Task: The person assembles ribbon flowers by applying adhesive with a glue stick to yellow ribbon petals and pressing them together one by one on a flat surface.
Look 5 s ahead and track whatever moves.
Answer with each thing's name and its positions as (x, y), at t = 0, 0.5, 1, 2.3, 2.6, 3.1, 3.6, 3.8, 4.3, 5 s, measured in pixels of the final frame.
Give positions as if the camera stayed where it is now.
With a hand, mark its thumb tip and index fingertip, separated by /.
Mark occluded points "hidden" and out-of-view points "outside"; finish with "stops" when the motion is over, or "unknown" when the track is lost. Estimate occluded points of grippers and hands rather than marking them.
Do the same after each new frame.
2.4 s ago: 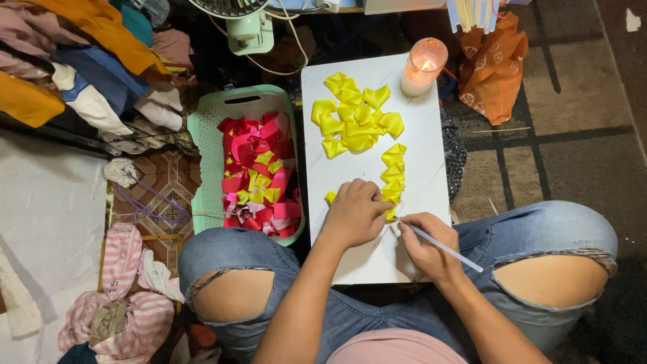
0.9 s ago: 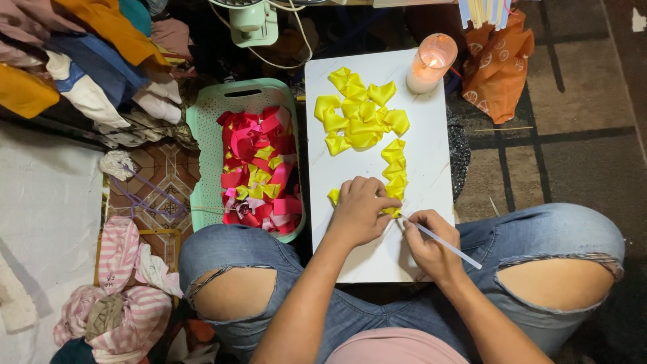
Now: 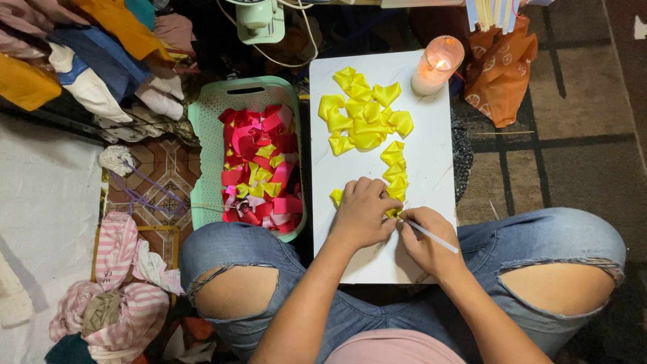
translucent glue stick: (429, 235) (480, 236) (418, 224) (418, 226) (419, 228) (422, 229) (420, 228) (413, 230) (416, 227) (415, 234)
folded yellow ribbon petal: (337, 197) (337, 197) (337, 197) (350, 207) (366, 201) (385, 218) (381, 234) (379, 240) (379, 241) (387, 230)
left hand: (393, 221)/(398, 208) (393, 220)/(399, 208) (393, 223)/(397, 205) (347, 198)/(343, 199) (359, 197)/(357, 195) (382, 222)/(385, 213) (377, 237)/(381, 231) (371, 237)/(367, 219) (372, 236)/(372, 226) (380, 222)/(377, 222)
right hand: (403, 224)/(401, 216) (428, 218)/(426, 214) (408, 210)/(409, 201) (407, 212)/(407, 205) (409, 215)/(410, 207) (412, 215)/(409, 208) (410, 214)/(408, 208) (406, 220)/(405, 209) (407, 217)/(410, 216) (403, 221)/(414, 225)

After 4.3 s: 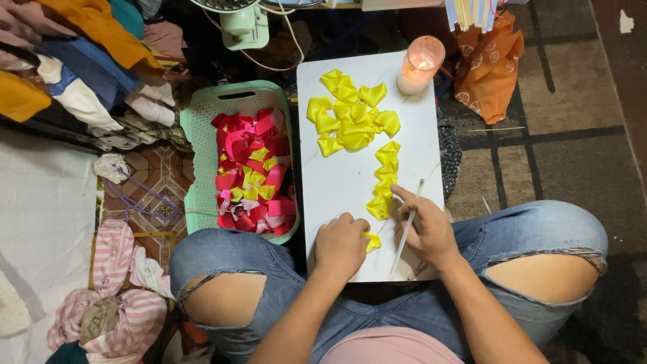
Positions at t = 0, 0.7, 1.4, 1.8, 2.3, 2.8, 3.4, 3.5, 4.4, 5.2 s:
translucent glue stick: (407, 226) (407, 234) (399, 241) (400, 242) (400, 243) (395, 256) (400, 258) (406, 255) (483, 220) (473, 209)
chain of joined yellow ribbon petals: (385, 180) (387, 187) (390, 188) (387, 190) (388, 191) (388, 192) (390, 192) (390, 192) (395, 179) (387, 180)
folded yellow ribbon petal: (372, 242) (380, 230) (384, 231) (384, 234) (384, 234) (384, 234) (387, 233) (387, 235) (388, 218) (378, 219)
left hand: (364, 237)/(365, 227) (373, 223)/(369, 222) (378, 223)/(373, 219) (382, 216)/(381, 215) (380, 214)/(379, 212) (380, 213)/(379, 212) (387, 215)/(380, 209) (386, 213)/(379, 209) (394, 215)/(393, 207) (362, 132)/(363, 129)
right hand: (398, 216)/(402, 216) (394, 221)/(406, 225) (392, 232)/(397, 230) (392, 234)/(396, 229) (393, 232)/(397, 231) (396, 241)/(397, 236) (396, 243)/(399, 240) (401, 239)/(397, 228) (448, 195)/(446, 189) (443, 189)/(442, 183)

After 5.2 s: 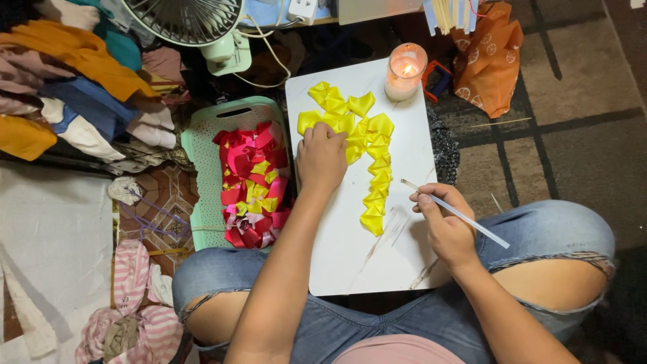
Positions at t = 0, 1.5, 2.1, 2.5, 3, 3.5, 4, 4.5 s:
translucent glue stick: (455, 213) (483, 70) (422, 187) (408, 194) (433, 163) (425, 167) (423, 164) (421, 172)
folded yellow ribbon petal: hidden (352, 171) (354, 173) (355, 175) (362, 187) (368, 190) (370, 190) (363, 180)
left hand: (343, 143)/(344, 139) (346, 165)/(348, 159) (348, 166)/(350, 161) (348, 166)/(350, 161) (354, 173)/(358, 160) (357, 178)/(364, 170) (356, 179)/(364, 169) (352, 168)/(355, 168)
right hand: (424, 195)/(423, 188) (432, 69)/(432, 64) (366, 170)/(359, 170) (363, 170)/(354, 170) (390, 142)/(379, 139) (370, 173)/(371, 156) stops

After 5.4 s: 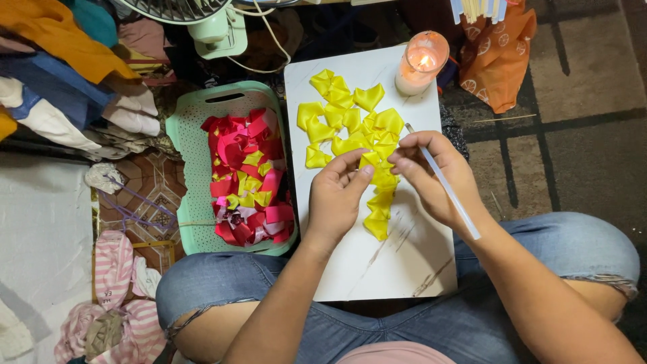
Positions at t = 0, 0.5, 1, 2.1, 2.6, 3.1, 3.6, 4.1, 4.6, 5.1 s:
translucent glue stick: (443, 182) (512, 135) (526, 29) (566, 73) (465, 238) (440, 241) (425, 250) (417, 257) (482, 268) (452, 268)
chain of joined yellow ribbon petals: (384, 191) (384, 191) (392, 194) (396, 174) (392, 187) (389, 188) (386, 186) (386, 182) (392, 187) (393, 187)
folded yellow ribbon petal: (376, 229) (376, 229) (382, 231) (388, 216) (390, 225) stops
folded yellow ribbon petal: (377, 167) (361, 200) hidden hidden hidden hidden hidden hidden hidden (350, 219)
left hand: (371, 167)/(367, 152) (355, 196)/(357, 178) (379, 234)/(385, 214) (378, 208)/(389, 197) (385, 220)/(390, 200) (384, 218)/(390, 198) (387, 218)/(390, 198) (390, 221)/(391, 202) (393, 218)/(391, 206) (348, 216)/(339, 203)
right hand: (400, 161)/(402, 144) (449, 115)/(458, 110) (473, 39)/(475, 37) (486, 73)/(499, 78) (417, 232)/(421, 223) (404, 232)/(405, 228) (399, 237)/(395, 232) (395, 237)/(388, 237) (429, 255)/(428, 252) (427, 239)/(417, 235)

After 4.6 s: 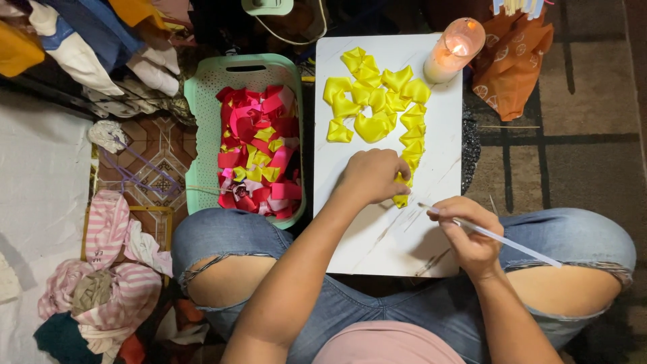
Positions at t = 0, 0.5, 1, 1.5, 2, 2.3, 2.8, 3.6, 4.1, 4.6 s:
translucent glue stick: (489, 235) (462, 232) (451, 223) (444, 221) (430, 224) (430, 227) (421, 224) stops
chain of joined yellow ribbon petals: (412, 153) (414, 154) (414, 154) (414, 154) (416, 156) (416, 160) (412, 165) stops
folded yellow ribbon petal: hidden (363, 186) (366, 191) (374, 210) (379, 225) (385, 224) (395, 219) stops
left hand: (406, 188)/(404, 177) (361, 183)/(353, 171) (349, 181)/(349, 166) (365, 192)/(364, 188) (375, 217)/(369, 210) (385, 216)/(382, 214) (399, 206)/(391, 194) (395, 203)/(391, 197) (395, 207)/(394, 200) (391, 207)/(396, 204)
right hand: (439, 221)/(439, 219) (441, 204)/(432, 199) (433, 199)/(427, 188) (427, 199)/(422, 189) (420, 207)/(414, 201) (414, 209)/(414, 208) (409, 213)/(412, 210) (406, 213)/(412, 206) (408, 212)/(411, 203) (411, 209)/(414, 202)

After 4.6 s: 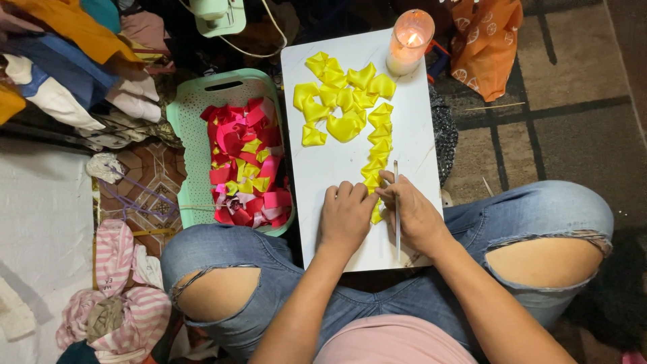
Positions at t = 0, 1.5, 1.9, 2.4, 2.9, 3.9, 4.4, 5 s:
translucent glue stick: (397, 211) (430, 206) (440, 209) (453, 212) (451, 199) (471, 39) (448, 49) (436, 168)
chain of joined yellow ribbon petals: (379, 160) (377, 166) (380, 159) (375, 144) stops
wide yellow ribbon petal: (345, 127) (345, 127) (345, 127) (345, 127) (349, 126) (351, 165) stops
left hand: (369, 203)/(374, 199) (353, 195)/(357, 190) (375, 205)/(375, 201) (363, 171)/(363, 171) (345, 125)/(343, 123) (342, 152)/(346, 135) (346, 154)/(353, 140) (341, 153)/(343, 138)
right hand: (387, 203)/(387, 196) (417, 186)/(425, 180) (430, 185)/(426, 179) (433, 182)/(422, 172) (424, 177)/(426, 170) (434, 32)/(433, 35) (420, 41)/(421, 46) (376, 155)/(377, 144)

